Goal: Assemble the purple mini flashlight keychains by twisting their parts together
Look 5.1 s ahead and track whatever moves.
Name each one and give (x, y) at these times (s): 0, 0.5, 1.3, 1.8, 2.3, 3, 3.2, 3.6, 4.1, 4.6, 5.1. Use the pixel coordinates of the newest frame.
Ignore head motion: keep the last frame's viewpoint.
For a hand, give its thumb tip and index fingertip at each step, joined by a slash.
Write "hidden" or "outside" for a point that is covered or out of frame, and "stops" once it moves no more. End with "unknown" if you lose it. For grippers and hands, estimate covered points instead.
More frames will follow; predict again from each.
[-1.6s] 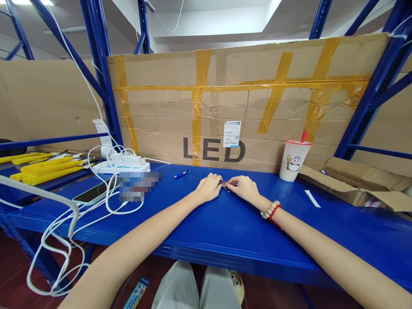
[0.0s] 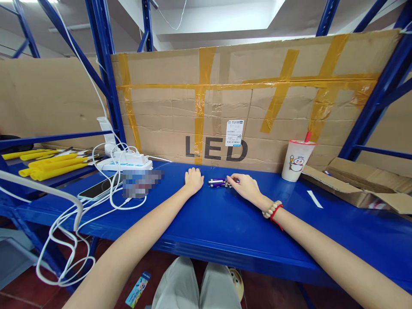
purple mini flashlight: (198, 170) (208, 168) (228, 179) (222, 174) (221, 174) (222, 174) (223, 177) stops
left hand: (203, 175)/(198, 173) (209, 169)/(210, 169) (228, 178)/(227, 179) (224, 174)/(222, 175) (222, 174)/(220, 175) (220, 173)/(219, 177) (221, 173)/(219, 178) (222, 175)/(219, 179) (224, 175)/(221, 180) (227, 176)/(225, 177) (228, 178)/(225, 178)
right hand: (228, 176)/(230, 185) (228, 177)/(227, 180) (225, 183)/(228, 185) (226, 177)/(223, 178) (224, 179)/(222, 175) (226, 178)/(222, 171) (225, 180)/(222, 175) (224, 183)/(223, 182) (225, 181)/(226, 185) (232, 172)/(229, 175) (235, 169)/(230, 170)

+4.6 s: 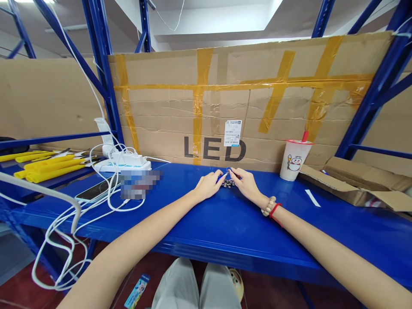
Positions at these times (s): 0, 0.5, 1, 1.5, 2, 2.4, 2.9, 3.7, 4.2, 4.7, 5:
left hand: (226, 176)/(224, 177) (227, 178)/(224, 178) (225, 177)/(223, 177) (225, 179)/(222, 177) (225, 178)/(222, 176) (223, 177)/(222, 179) (226, 185)/(225, 179) (227, 183)/(225, 181) (228, 189)/(225, 184) (224, 185)/(224, 176) (220, 182)/(222, 178)
right hand: (231, 172)/(228, 175) (234, 169)/(229, 170) (233, 174)/(233, 175) (231, 169)/(228, 176) (227, 172)/(228, 181) (227, 173)/(225, 178) (227, 175)/(226, 178) (230, 178)/(229, 180) (229, 181)/(228, 180) (225, 184)/(219, 179) (230, 182)/(224, 179)

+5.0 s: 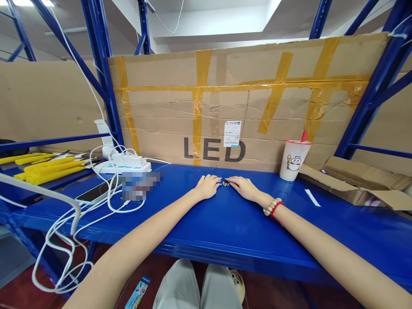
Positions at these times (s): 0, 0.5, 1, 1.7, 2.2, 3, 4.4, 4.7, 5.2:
left hand: (220, 183)/(222, 179) (218, 181)/(219, 175) (219, 181)/(215, 177) (221, 179)/(218, 178) (224, 181)/(219, 182) (224, 182)/(221, 182) (223, 184)/(220, 184) (219, 180)/(215, 183) (221, 181)/(216, 185)
right hand: (230, 182)/(224, 180) (234, 174)/(229, 170) (232, 177)/(232, 185) (228, 178)/(234, 189) (227, 185)/(227, 187) (224, 179)/(221, 179) (221, 182)/(222, 181) (224, 182)/(222, 182) (223, 187)/(223, 187)

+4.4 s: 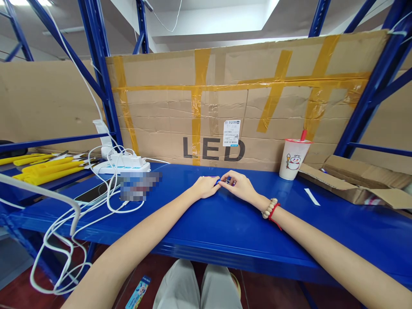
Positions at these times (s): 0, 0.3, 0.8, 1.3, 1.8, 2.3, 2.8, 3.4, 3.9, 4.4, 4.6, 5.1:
right hand: (220, 182)/(222, 181) (223, 181)/(221, 181) (223, 186)/(222, 187) (223, 184)/(222, 185) (221, 180)/(221, 181) (222, 178)/(221, 180) (226, 183)/(223, 182) (225, 185)/(224, 186) (226, 175)/(226, 176) (222, 179)/(220, 182) (230, 170)/(226, 173) (227, 184)/(223, 177)

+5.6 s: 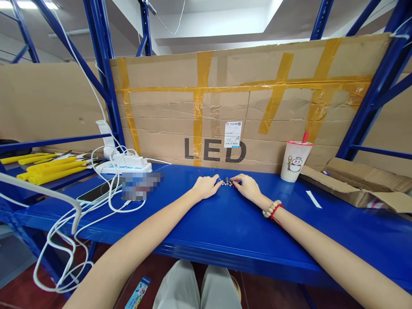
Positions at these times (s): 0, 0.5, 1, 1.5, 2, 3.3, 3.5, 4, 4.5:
right hand: (235, 181)/(230, 180) (235, 182)/(229, 181) (234, 183)/(228, 182) (233, 184)/(228, 181) (234, 181)/(228, 179) (228, 185)/(228, 180) (227, 185)/(228, 180) (231, 181)/(228, 179) (229, 181)/(226, 177)

